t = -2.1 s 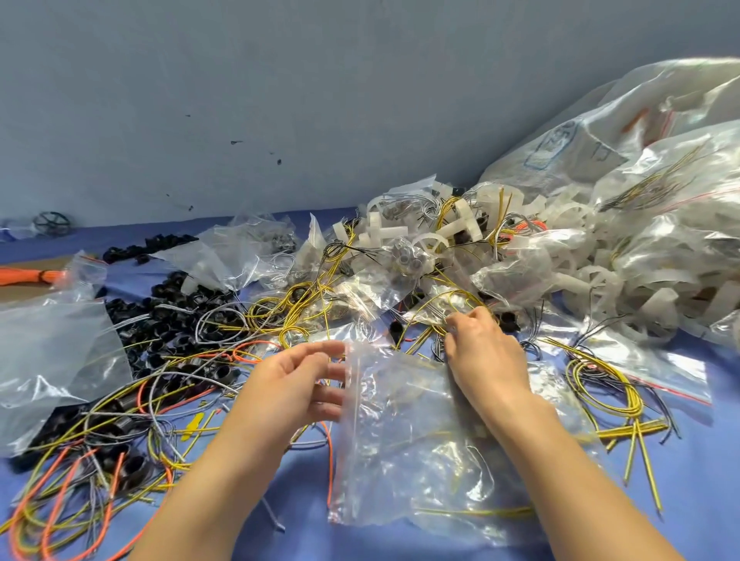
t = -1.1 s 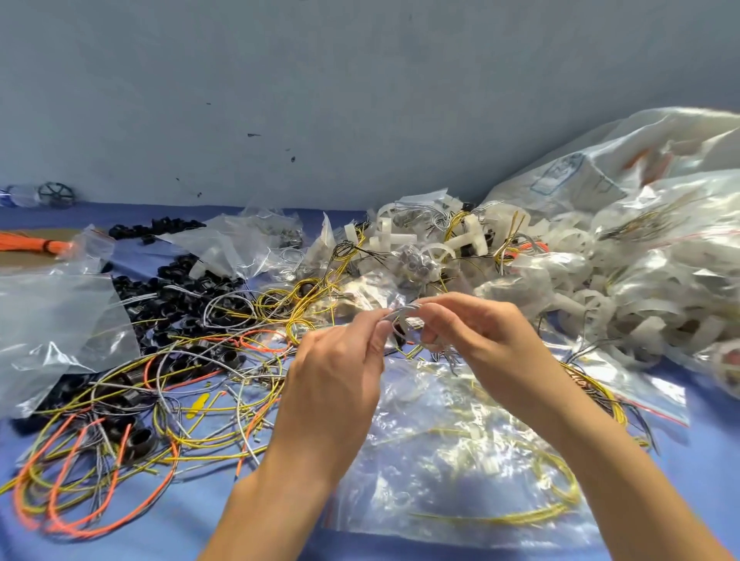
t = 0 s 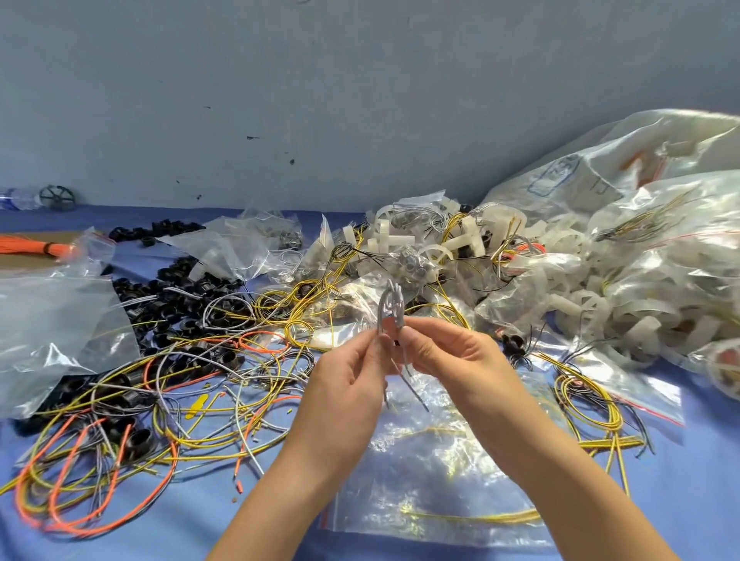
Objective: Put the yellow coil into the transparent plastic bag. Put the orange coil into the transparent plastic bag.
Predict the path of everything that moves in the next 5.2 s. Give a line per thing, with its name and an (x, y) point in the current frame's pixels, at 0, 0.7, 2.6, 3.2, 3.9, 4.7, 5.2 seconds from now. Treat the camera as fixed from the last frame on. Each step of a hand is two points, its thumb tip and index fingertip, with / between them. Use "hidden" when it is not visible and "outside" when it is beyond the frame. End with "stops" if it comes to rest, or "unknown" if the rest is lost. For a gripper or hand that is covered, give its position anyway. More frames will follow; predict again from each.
gray wire coil: (391, 324) (313, 370) hidden (550, 469) (550, 469) hidden hidden
orange coil: (524, 250) (524, 250) (524, 250) (524, 250) (530, 246) (455, 315) (394, 336)
left hand: (389, 332)/(417, 345) (290, 369)/(299, 391) (366, 365)/(389, 364) (578, 209)/(573, 225) (533, 248)/(528, 255) (455, 300)/(482, 304) (401, 309)/(402, 307)
right hand: (402, 335)/(384, 326) (393, 371)/(357, 361) (476, 350)/(455, 340) (607, 317)/(619, 296) (618, 326)/(626, 305) (471, 315)/(454, 306) (416, 335)/(390, 326)

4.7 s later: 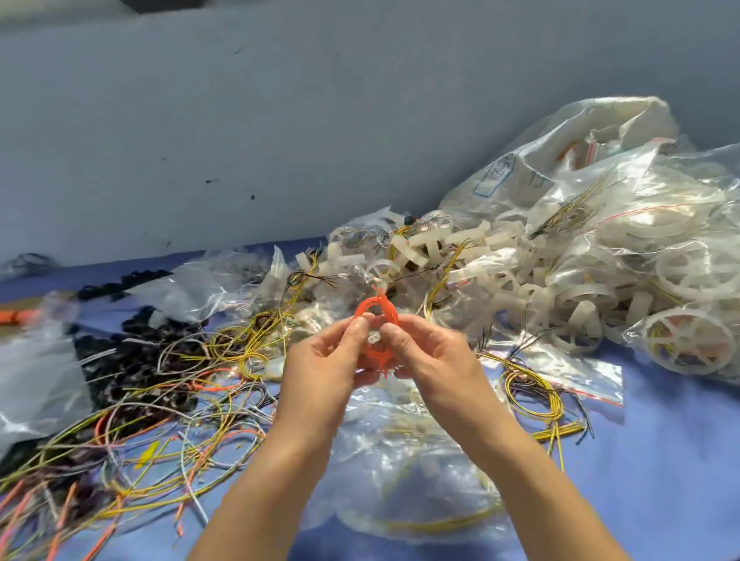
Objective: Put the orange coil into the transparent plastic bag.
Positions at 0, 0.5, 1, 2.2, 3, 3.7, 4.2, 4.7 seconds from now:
orange coil: (376, 330) (311, 359) (292, 349) (262, 343) (286, 352) (299, 460) (349, 480) (398, 499)
left hand: (367, 316)/(391, 316) (310, 333)/(314, 330) (288, 327)/(297, 314) (235, 324)/(242, 326) (279, 369)/(287, 365) (297, 449)/(301, 462) unknown
right hand: (382, 328)/(364, 322) (327, 356)/(306, 350) (317, 374)/(302, 361) (299, 403)/(285, 383) (280, 382)/(284, 376) (308, 405)/(288, 417) (307, 413)/(284, 419) (353, 388)/(325, 379)

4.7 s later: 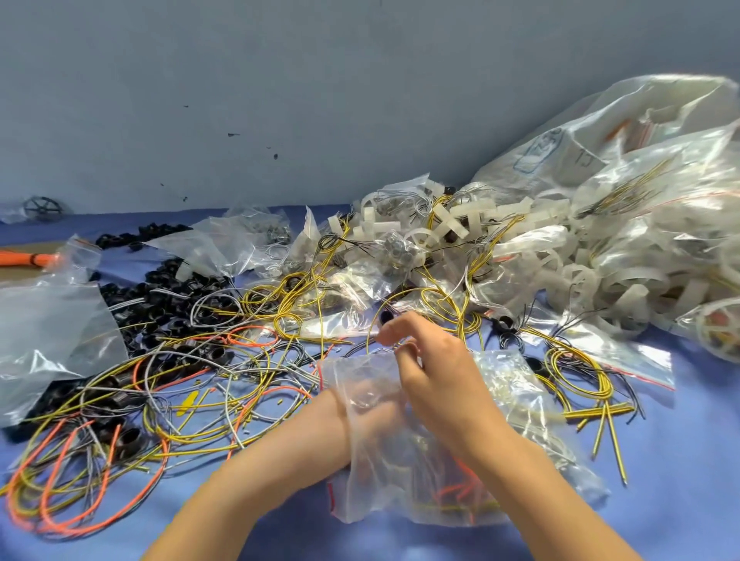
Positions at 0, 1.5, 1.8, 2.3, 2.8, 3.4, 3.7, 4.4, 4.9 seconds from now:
large transparent zip bag: (457, 440) (424, 430) stops
small zip bag of hardware: (353, 303) (351, 301) (346, 295) (333, 268) (375, 239) (357, 246) (375, 265) (382, 277) (382, 280)
left hand: (388, 416)/(407, 404) (308, 322)/(323, 310) (298, 290)/(302, 276) (284, 191)/(279, 175) (313, 214)/(326, 237) (352, 273)/(357, 268) (360, 260)/(385, 263) (376, 288)/(392, 284) (377, 300)/(385, 290)
right hand: (403, 352)/(376, 341) (415, 329)/(395, 320) (411, 329)/(392, 317) (342, 316)/(353, 269) (393, 260)/(382, 262) (418, 221)/(418, 214) (401, 271)/(389, 265) (397, 287)/(379, 271) (391, 295)/(377, 282)

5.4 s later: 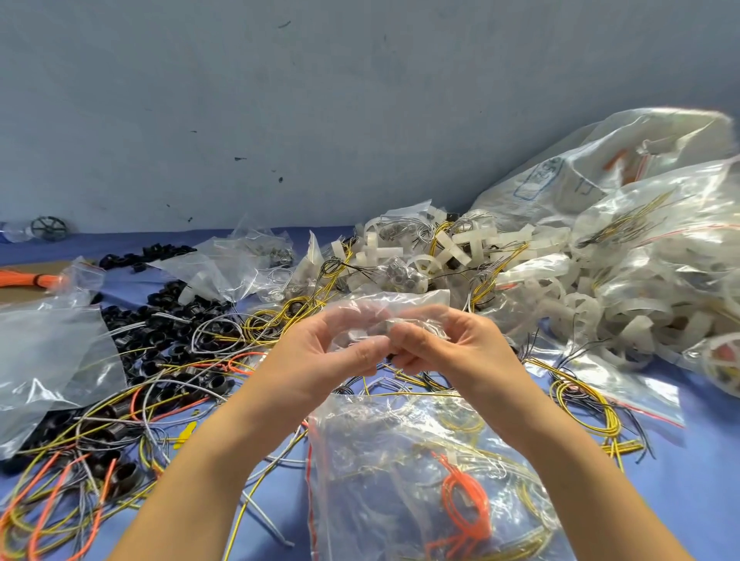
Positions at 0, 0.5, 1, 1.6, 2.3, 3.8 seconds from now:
large transparent zip bag: (434, 482) (434, 482) (434, 482) (434, 482) (434, 482) (450, 476)
small zip bag of hardware: (386, 318) (387, 313) (378, 314) (387, 309) (386, 324) (265, 440)
left hand: (388, 347)/(391, 318) (378, 325)/(382, 327) (381, 339)/(387, 310) (385, 345)/(389, 332) (380, 336)/(388, 323) (245, 436)/(255, 441)
right hand: (397, 331)/(388, 323) (397, 336)/(392, 319) (396, 343)/(389, 322) (397, 336)/(396, 318) (406, 332)/(398, 314) (354, 408)/(331, 417)

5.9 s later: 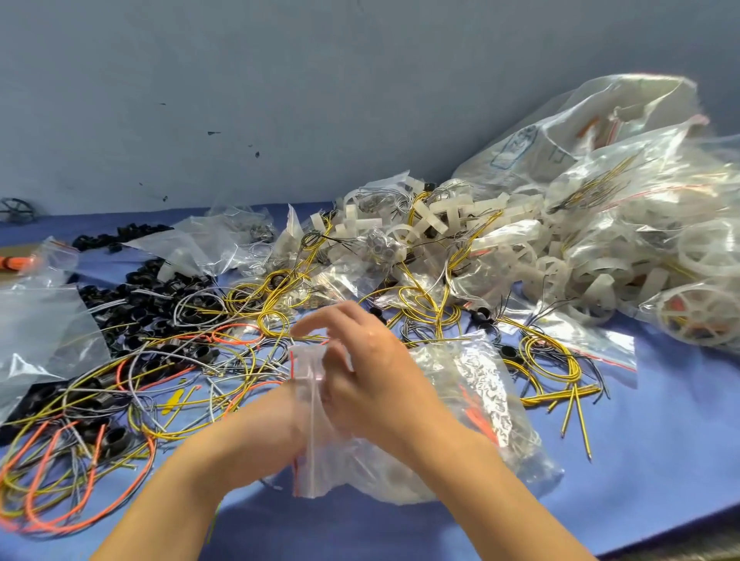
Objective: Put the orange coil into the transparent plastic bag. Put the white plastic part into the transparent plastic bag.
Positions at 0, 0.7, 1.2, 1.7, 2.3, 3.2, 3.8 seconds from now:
small zip bag of hardware: (387, 463) (427, 466) stops
white plastic wheel part: hidden (428, 217) (428, 217) (458, 211) (439, 218) (365, 279) (251, 356)
left hand: (334, 427)/(344, 408) (232, 329)/(248, 323) (370, 265)/(381, 260) (466, 208)/(465, 189) (445, 223)/(440, 209) (377, 284)/(352, 257) (228, 342)/(234, 354)
right hand: (332, 358)/(291, 337) (340, 339)/(319, 341) (470, 289)/(455, 282) (541, 282)/(524, 274) (521, 283)/(502, 274) (385, 286)/(391, 281) (339, 379)/(283, 394)

